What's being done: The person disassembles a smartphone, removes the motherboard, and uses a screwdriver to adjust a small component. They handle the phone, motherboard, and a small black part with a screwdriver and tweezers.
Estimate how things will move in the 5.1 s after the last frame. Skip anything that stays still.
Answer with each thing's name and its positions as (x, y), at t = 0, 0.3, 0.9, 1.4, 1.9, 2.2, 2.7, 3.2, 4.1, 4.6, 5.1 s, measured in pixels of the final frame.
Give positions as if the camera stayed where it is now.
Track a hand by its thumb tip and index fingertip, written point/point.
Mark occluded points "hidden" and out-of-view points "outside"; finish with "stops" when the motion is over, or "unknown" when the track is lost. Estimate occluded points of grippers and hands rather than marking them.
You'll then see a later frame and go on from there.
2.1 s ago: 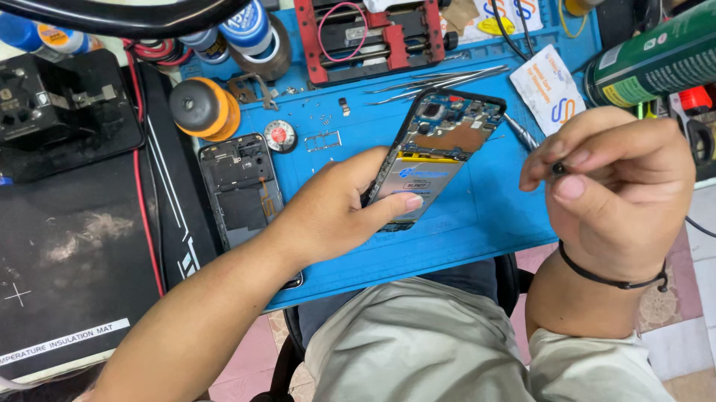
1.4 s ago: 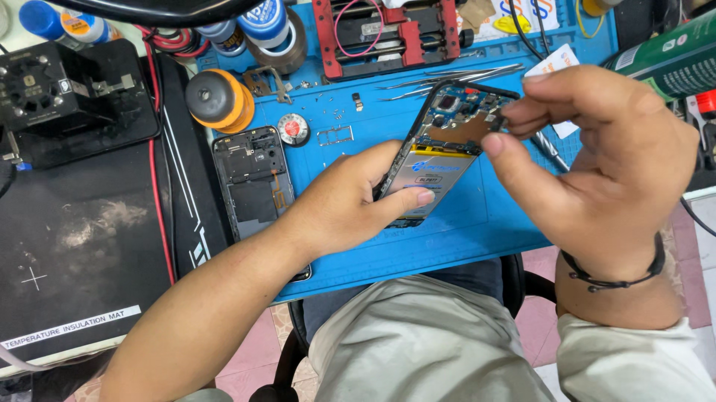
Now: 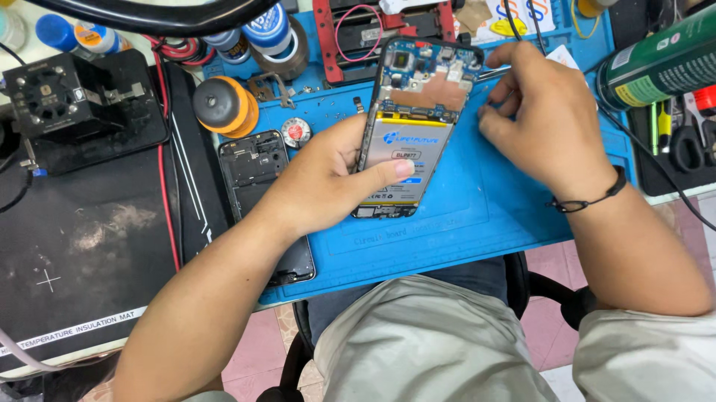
opened smartphone frame with battery: (411, 132) (419, 136) (424, 148) (424, 147) (415, 144) (412, 145) (414, 147) (413, 149) (408, 140) (409, 139) (416, 143)
phone motherboard with copper shield: (428, 78) (436, 87) (444, 108) (444, 107) (429, 104) (424, 104) (426, 106) (426, 109) (416, 100) (418, 101) (429, 102)
silver precision screwdriver: (538, 142) (538, 142) (538, 142) (538, 142) (559, 134) (569, 137) (560, 134) stops
metal tweezers: hidden hidden hidden hidden hidden hidden hidden hidden hidden outside (674, 190)
left hand: (406, 170)/(413, 132) (408, 177)/(411, 147) (414, 187)/(416, 157) (414, 185)/(417, 157) (413, 183)/(415, 143) (418, 182)/(420, 139) (414, 184)/(415, 142) (415, 187)/(418, 144) (412, 179)/(418, 130) (412, 179)/(419, 134) (418, 181)/(420, 136)
right hand: (484, 111)/(493, 60) (484, 102)/(494, 89) (525, 91)/(526, 74) (538, 100)/(559, 70) (551, 158)/(563, 130) (580, 161)/(592, 140) (709, 92)/(711, 89) (704, 81)/(712, 71) (692, 95)/(707, 69) outside (666, 217)/(666, 206)

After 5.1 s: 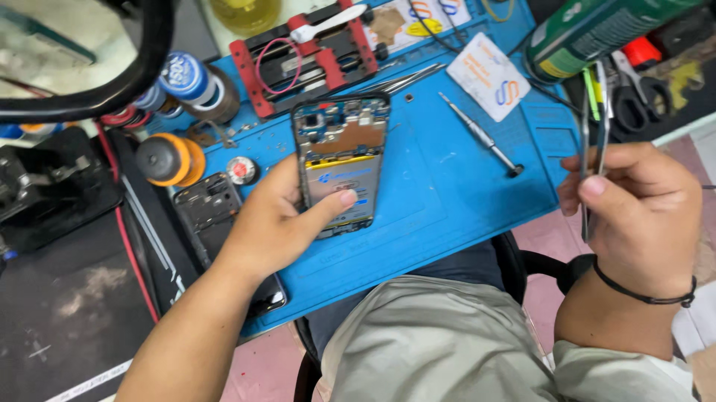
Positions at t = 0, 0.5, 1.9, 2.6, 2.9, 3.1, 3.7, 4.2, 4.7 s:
phone motherboard with copper shield: (341, 125) (347, 129) (356, 127) (353, 126) stops
metal tweezers: (592, 156) (425, 204) (381, 168) (389, 126) (378, 128) (372, 129) (378, 119) (365, 103) (384, 93)
right hand: (590, 184)/(589, 173) (414, 205)/(435, 212) (379, 186)/(394, 176) (407, 141)/(395, 116) (405, 148)/(390, 119) (400, 142)/(382, 115) (403, 131)/(390, 108) (395, 97)/(368, 79) (406, 90)/(391, 75)

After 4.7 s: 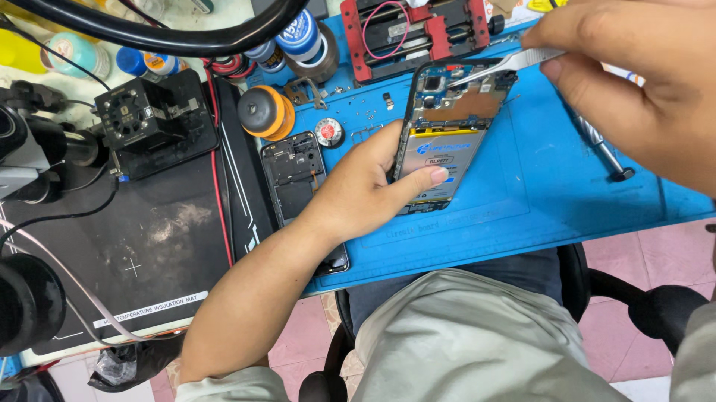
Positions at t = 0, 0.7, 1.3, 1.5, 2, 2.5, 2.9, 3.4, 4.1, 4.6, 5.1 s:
metal tweezers: (521, 60) (503, 73) (492, 56) (501, 54) (511, 70) (494, 69) (503, 65) (506, 67) (517, 71) (526, 72) (517, 79)
right hand: (548, 60)/(537, 40) (557, 93)/(528, 53) (519, 33)/(499, 21) (544, 52)/(522, 28) (537, 85)/(519, 58) (546, 113)/(532, 72) (529, 66)/(517, 40) (523, 74)/(519, 47) (528, 80)/(526, 61) (530, 84)/(535, 64) (523, 88)/(527, 68)

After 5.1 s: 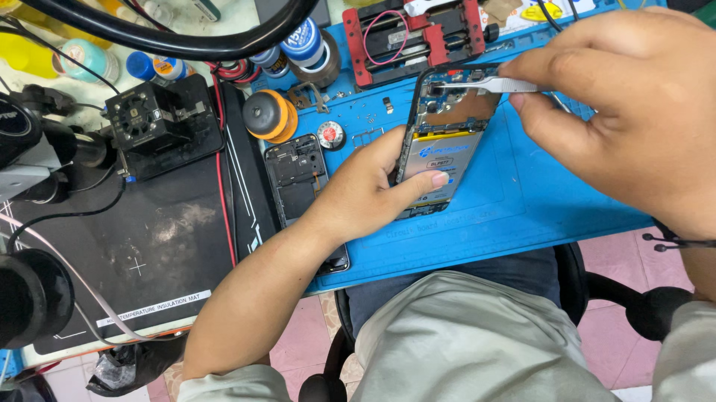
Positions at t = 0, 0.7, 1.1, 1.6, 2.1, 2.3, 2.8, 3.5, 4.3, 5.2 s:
opened smartphone frame with battery: (447, 138) (437, 139) (439, 141) (437, 143) (440, 145) (440, 144) (445, 144) (439, 144) (422, 131) (415, 125)
phone motherboard with copper shield: (460, 98) (456, 94) (458, 96) (448, 102) (449, 105) (447, 106) (452, 108) (510, 99) (513, 139) (494, 142)
metal tweezers: (507, 85) (652, 181) outside outside outside outside outside outside outside hidden
left hand: (441, 183)/(441, 144) (438, 182)/(441, 144) (439, 181)/(445, 139) (430, 184)/(434, 146) (430, 184)/(434, 148) (430, 182)/(435, 145) (433, 184)/(433, 147) (433, 183)/(438, 140) (426, 168)/(421, 120) (422, 162)/(415, 113)
right hand: (518, 95)/(521, 76) (640, 213)/(639, 174) outside (638, 173)/(657, 155) (492, 117)/(512, 92) (493, 119)/(508, 95) (487, 118)/(512, 92) (540, 119)/(559, 105) (545, 137)/(554, 130) (474, 133)/(466, 95)

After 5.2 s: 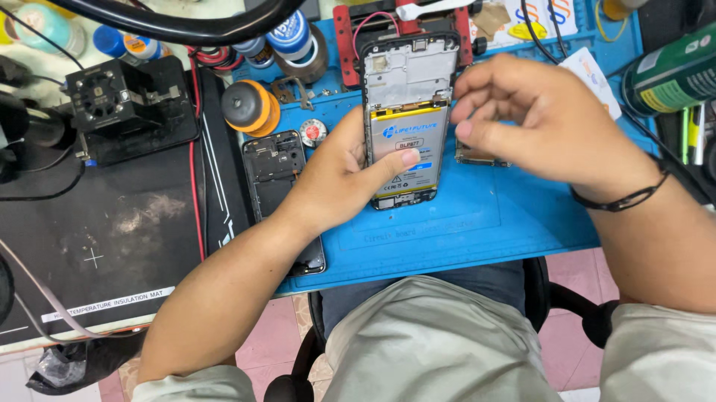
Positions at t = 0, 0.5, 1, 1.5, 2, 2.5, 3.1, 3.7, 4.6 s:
opened smartphone frame with battery: (407, 121) (408, 129) (413, 127) (418, 124) stops
left hand: (412, 159)/(407, 108) (407, 167)/(412, 116) (410, 168)/(414, 117) (415, 168)/(417, 117) (414, 167)/(417, 114) (416, 166)/(417, 113) (410, 150)/(422, 115) (418, 176)/(425, 123) (416, 178)/(423, 131)
right hand: (465, 133)/(459, 95) (445, 145)/(445, 120) (447, 147)/(447, 117) (448, 145)/(448, 115) (446, 145)/(446, 114) (446, 143)/(443, 112) (446, 145)/(446, 112) (447, 140)/(478, 84) (437, 135)/(417, 127)

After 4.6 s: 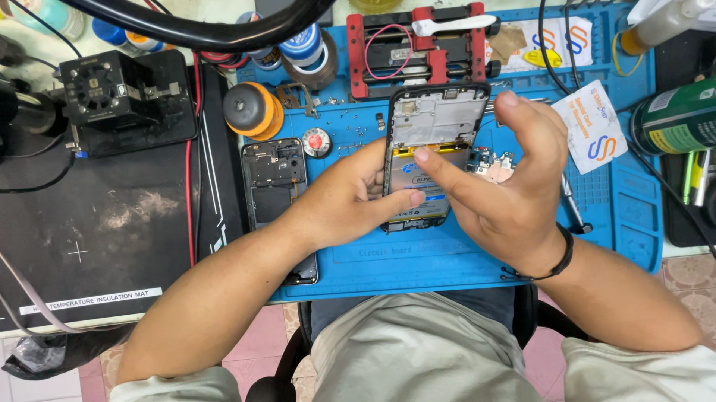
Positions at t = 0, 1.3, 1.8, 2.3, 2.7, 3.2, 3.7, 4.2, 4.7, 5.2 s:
opened smartphone frame with battery: (428, 157) (452, 135) (162, 243) (126, 264) (135, 260) stops
phone motherboard with copper shield: (491, 166) (491, 166) (491, 166) (491, 166) (480, 179) (486, 182) (491, 172) (462, 156) (462, 164) (462, 168)
left hand: (418, 201)/(429, 153) (417, 189)/(424, 153) (140, 267)/(133, 219) (113, 275)/(92, 246) (167, 290)/(93, 263) (285, 266)/(245, 224) (441, 180)/(437, 130) (438, 162)/(434, 133) (449, 186)/(450, 158) (453, 191)/(457, 162)
right hand: (443, 161)/(424, 154) (462, 172)/(457, 118) (476, 156)/(460, 140) (511, 105)/(508, 102) (501, 191)/(508, 153) (497, 195)/(506, 159) (516, 176)/(512, 151) (481, 165)/(490, 144) (473, 158)/(486, 147) (469, 159)/(484, 150)

